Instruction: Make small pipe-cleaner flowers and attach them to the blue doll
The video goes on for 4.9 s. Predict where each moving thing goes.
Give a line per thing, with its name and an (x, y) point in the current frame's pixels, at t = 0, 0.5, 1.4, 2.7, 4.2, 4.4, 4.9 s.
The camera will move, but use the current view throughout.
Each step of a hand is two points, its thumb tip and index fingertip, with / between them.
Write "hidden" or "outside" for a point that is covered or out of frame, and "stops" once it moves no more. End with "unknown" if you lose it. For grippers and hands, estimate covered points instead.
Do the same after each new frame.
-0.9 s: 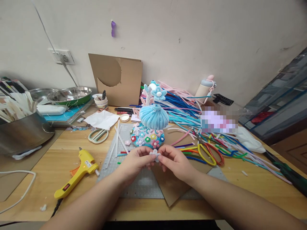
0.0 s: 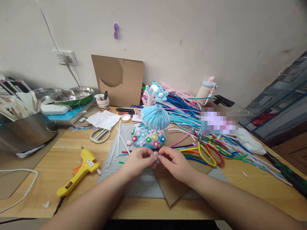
left hand: (161, 157)/(155, 159) (159, 161)/(154, 160) (155, 154)/(156, 147) (161, 155)/(155, 156) (159, 157)/(154, 157) (162, 161)/(156, 160) (159, 157)/(160, 159)

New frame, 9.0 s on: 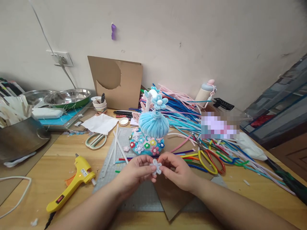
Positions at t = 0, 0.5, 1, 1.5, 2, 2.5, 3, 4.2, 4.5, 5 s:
right hand: (159, 168)/(158, 166) (159, 172)/(158, 170) (158, 168)/(161, 173) (162, 169)/(159, 170) (161, 170)/(160, 175) (159, 164)/(160, 168) (159, 169)/(163, 173) (159, 167)/(160, 173) (159, 168)/(160, 173) (160, 168)/(163, 172)

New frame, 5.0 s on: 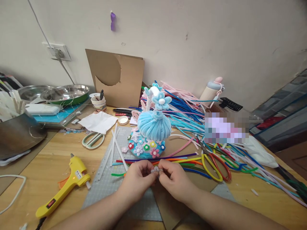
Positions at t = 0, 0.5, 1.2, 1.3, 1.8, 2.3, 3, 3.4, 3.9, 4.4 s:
left hand: (160, 172)/(154, 175) (160, 168)/(155, 175) (156, 172)/(154, 176) (156, 173)/(154, 178) (158, 169)/(153, 172) (162, 173)/(155, 176) (155, 175)/(154, 174) (158, 177)/(156, 177) (158, 169)/(154, 170) (159, 171)/(153, 172)
right hand: (159, 173)/(162, 178) (157, 166)/(159, 173) (158, 172)/(159, 178) (158, 173)/(160, 179) (157, 166)/(160, 172) (155, 172)/(160, 173) (156, 176)/(158, 175) (158, 177)/(159, 177) (157, 168)/(158, 172) (157, 169)/(159, 172)

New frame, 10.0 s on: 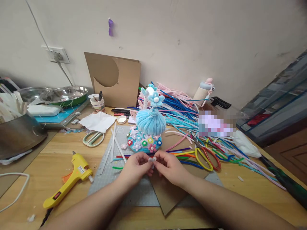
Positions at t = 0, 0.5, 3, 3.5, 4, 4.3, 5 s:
small white pipe-cleaner flower: (153, 162) (154, 165) (157, 172) stops
short white pipe-cleaner piece: hidden hidden (185, 109) (194, 127) (151, 173) (159, 159) (156, 163)
right hand: (153, 162)/(154, 164) (156, 166)/(157, 171) (186, 110)/(183, 110) (195, 137)/(188, 135) (161, 172)/(156, 175) (162, 161)/(158, 164) (160, 162)/(158, 165)

